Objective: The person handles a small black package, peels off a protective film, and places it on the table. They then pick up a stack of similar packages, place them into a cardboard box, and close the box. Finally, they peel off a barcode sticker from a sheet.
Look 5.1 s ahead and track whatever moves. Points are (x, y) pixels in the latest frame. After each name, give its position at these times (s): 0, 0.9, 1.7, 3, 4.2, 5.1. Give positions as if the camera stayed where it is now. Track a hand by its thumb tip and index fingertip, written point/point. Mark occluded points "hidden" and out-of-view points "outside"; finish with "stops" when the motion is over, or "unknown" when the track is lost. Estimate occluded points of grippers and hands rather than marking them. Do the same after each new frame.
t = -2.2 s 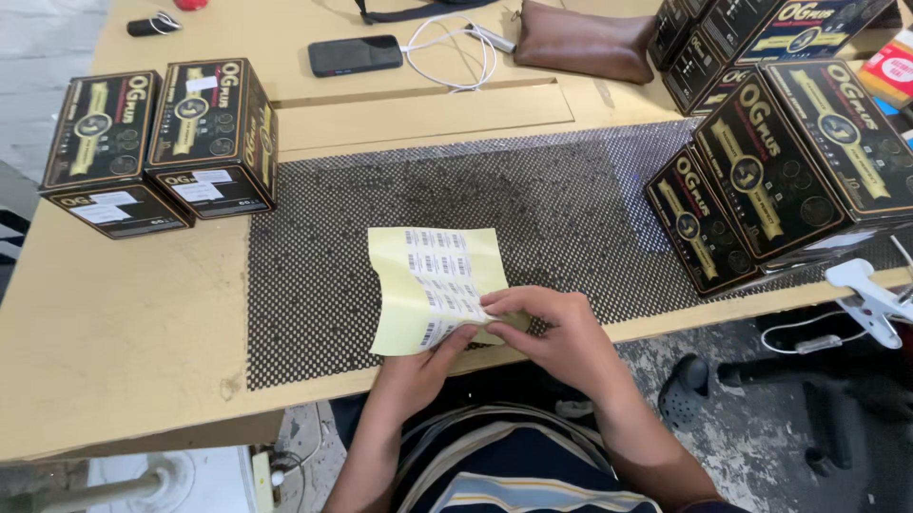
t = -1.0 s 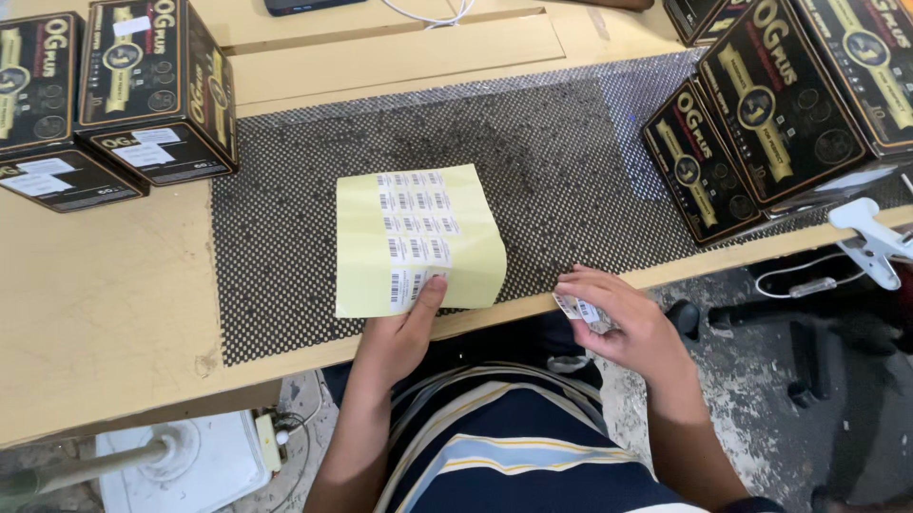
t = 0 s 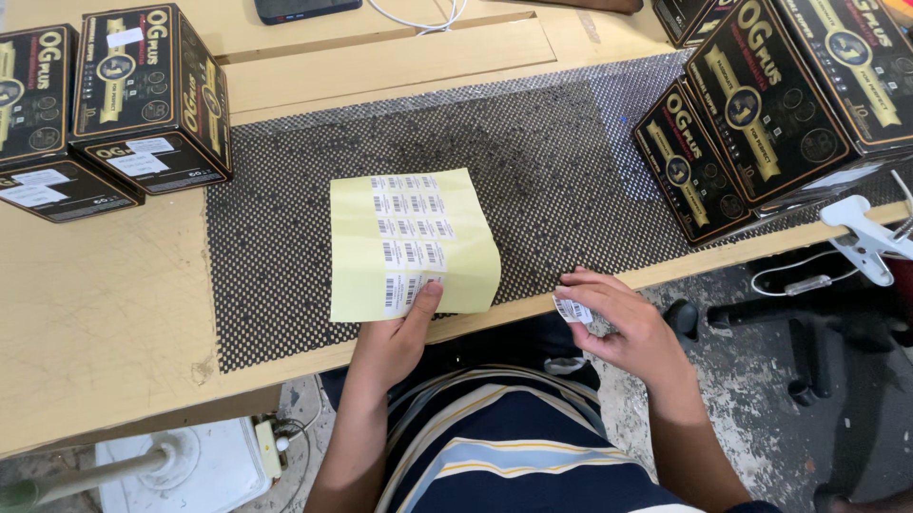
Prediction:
yellow barcode sticker sheet: (412, 245) (411, 245) (418, 261) (420, 234) (387, 256) (389, 258)
small white barcode sticker: hidden hidden hidden (523, 233) (552, 311) (549, 313)
left hand: (437, 282)/(432, 244) (438, 284)/(429, 245) (436, 299)/(439, 254) (417, 315)/(410, 276) (400, 299)/(389, 261) (403, 298)/(392, 260)
right hand: (568, 323)/(559, 298) (565, 332)/(555, 308) (510, 302)/(509, 273) (531, 251)/(534, 242) (548, 326)/(546, 305) (550, 329)/(547, 306)

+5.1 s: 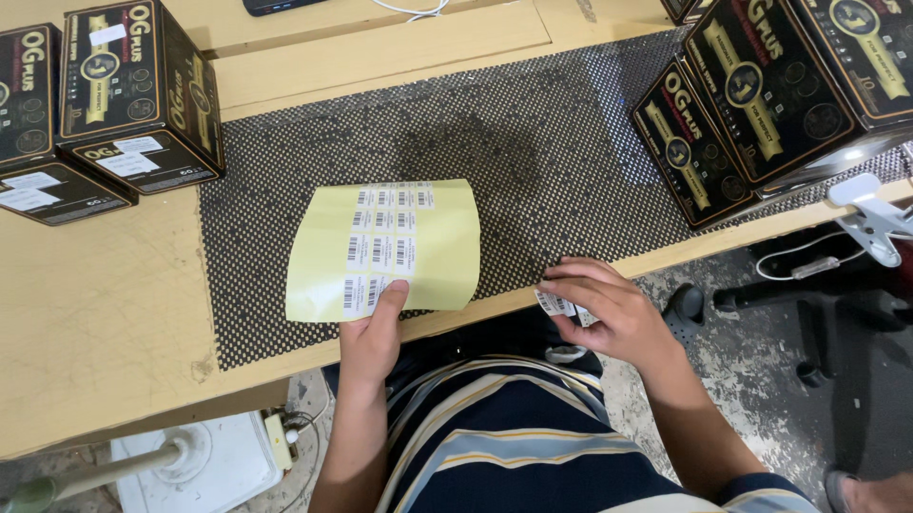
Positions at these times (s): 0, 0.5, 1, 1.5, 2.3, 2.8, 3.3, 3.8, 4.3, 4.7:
yellow barcode sticker sheet: (385, 249) (387, 246) (395, 260) (403, 262) (404, 253) (413, 250) (398, 245) stops
small white barcode sticker: hidden hidden hidden hidden (436, 267) (463, 257) (534, 294) (531, 303) stops
left hand: (401, 290)/(389, 252) (407, 288)/(398, 253) (413, 297)/(393, 250) (432, 311)/(417, 261) (441, 299)/(437, 266) (453, 313)/(434, 282) (444, 299)/(436, 273) (434, 295)/(436, 271) (430, 288)/(438, 269) (432, 290)/(431, 255)
right hand: (551, 317)/(547, 294) (542, 335)/(540, 310) (494, 335)/(484, 317) (455, 283)/(454, 250) (453, 290)/(444, 277) (478, 271)/(476, 269) (542, 311)/(533, 297) (538, 320)/(529, 300) stops

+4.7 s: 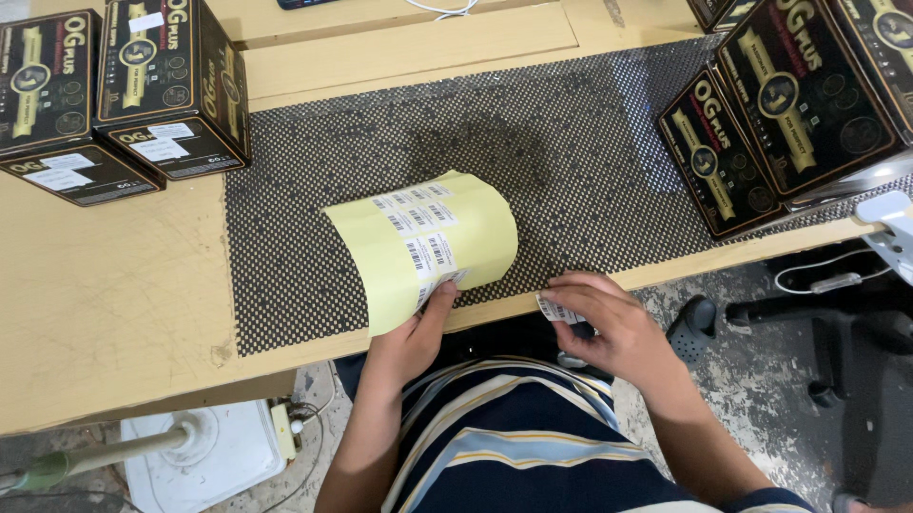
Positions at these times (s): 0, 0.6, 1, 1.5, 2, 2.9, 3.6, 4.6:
yellow barcode sticker sheet: (421, 242) (419, 243) (435, 262) (431, 262) (428, 259) (433, 260) (421, 257) (392, 260)
small white barcode sticker: hidden hidden hidden hidden hidden hidden (467, 309) (537, 281)
left hand: (453, 287)/(454, 252) (443, 292)/(447, 264) (462, 306)/(456, 271) (468, 329)/(460, 291) (463, 304)/(456, 276) (401, 315)/(418, 253) (383, 296)/(419, 253) (404, 335)/(399, 272)
right hand: (554, 325)/(547, 305) (547, 400)/(544, 379) (481, 314)/(486, 295) (487, 292)/(497, 295) (478, 316)/(480, 293) (473, 367)/(473, 346) (471, 334)/(468, 331) (555, 301)/(556, 295)

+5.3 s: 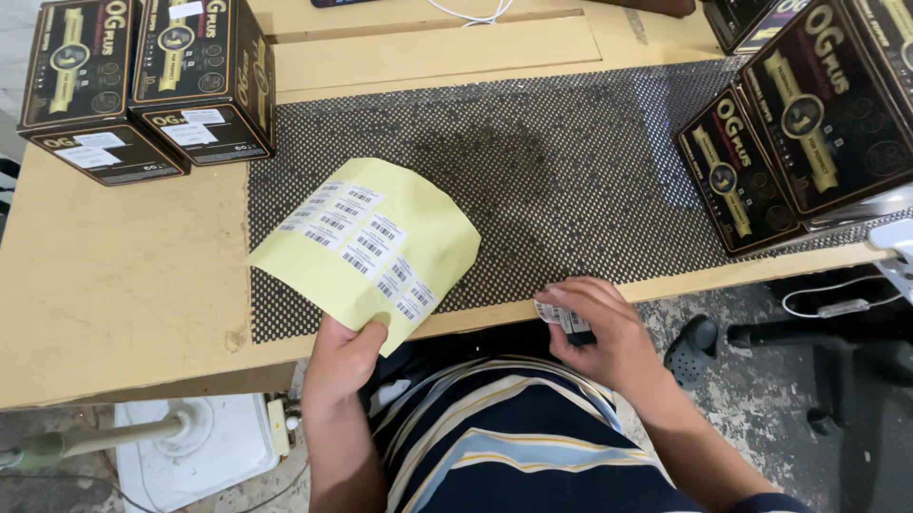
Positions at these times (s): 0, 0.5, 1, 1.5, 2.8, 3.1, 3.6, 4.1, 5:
yellow barcode sticker sheet: (368, 251) (368, 252) (387, 253) (446, 288) (421, 263) (419, 269) stops
small white barcode sticker: hidden hidden hidden (474, 298) (554, 302) (535, 312) (536, 313) (531, 316) (524, 323)
left hand: (384, 331)/(370, 257) (381, 332)/(372, 257) (384, 328)/(390, 277) (418, 358)/(453, 319) (406, 343)/(414, 279) (390, 344)/(391, 277) (388, 347)/(391, 278) (390, 347)/(394, 276) (386, 345)/(395, 287)
right hand: (548, 330)/(543, 303) (547, 336)/(542, 311) (542, 401)/(538, 370) (480, 338)/(475, 320) (562, 323)/(563, 308) (539, 329)/(530, 308) (535, 334)/(528, 306) (529, 335)/(522, 309) (539, 417)/(534, 391)

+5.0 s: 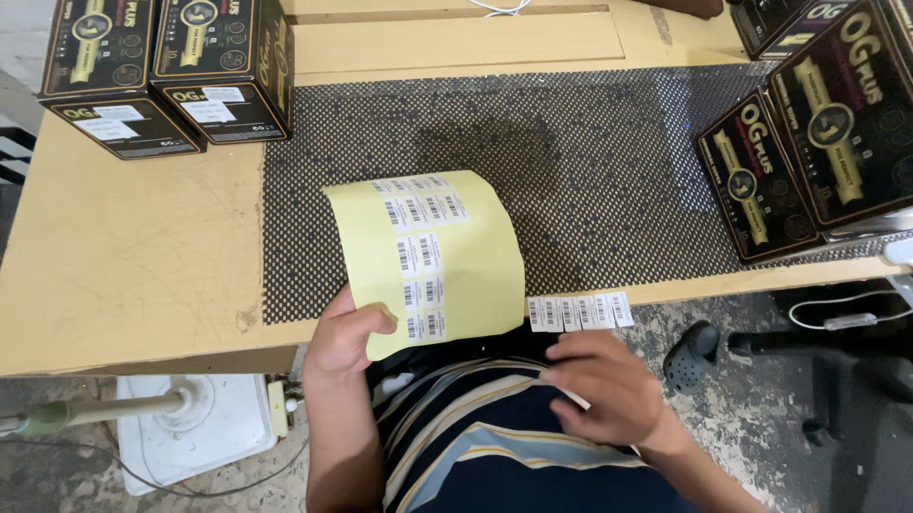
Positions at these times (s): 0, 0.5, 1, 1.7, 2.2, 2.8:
yellow barcode sticker sheet: (428, 258) (461, 273) (433, 297) (447, 306) (445, 311) (423, 298)
small white barcode sticker: hidden hidden (462, 295) (468, 291) (474, 297) (541, 276)
left hand: (396, 330)/(407, 274) (420, 367)/(460, 316) (390, 388)/(448, 285) (422, 347)/(456, 313) (428, 353)/(458, 334) (373, 345)/(396, 299)
right hand: (547, 409)/(544, 384) (481, 321)/(489, 268) (467, 325)/(463, 309) (481, 304)/(466, 300) (481, 317)/(477, 302) (546, 302)/(553, 290)

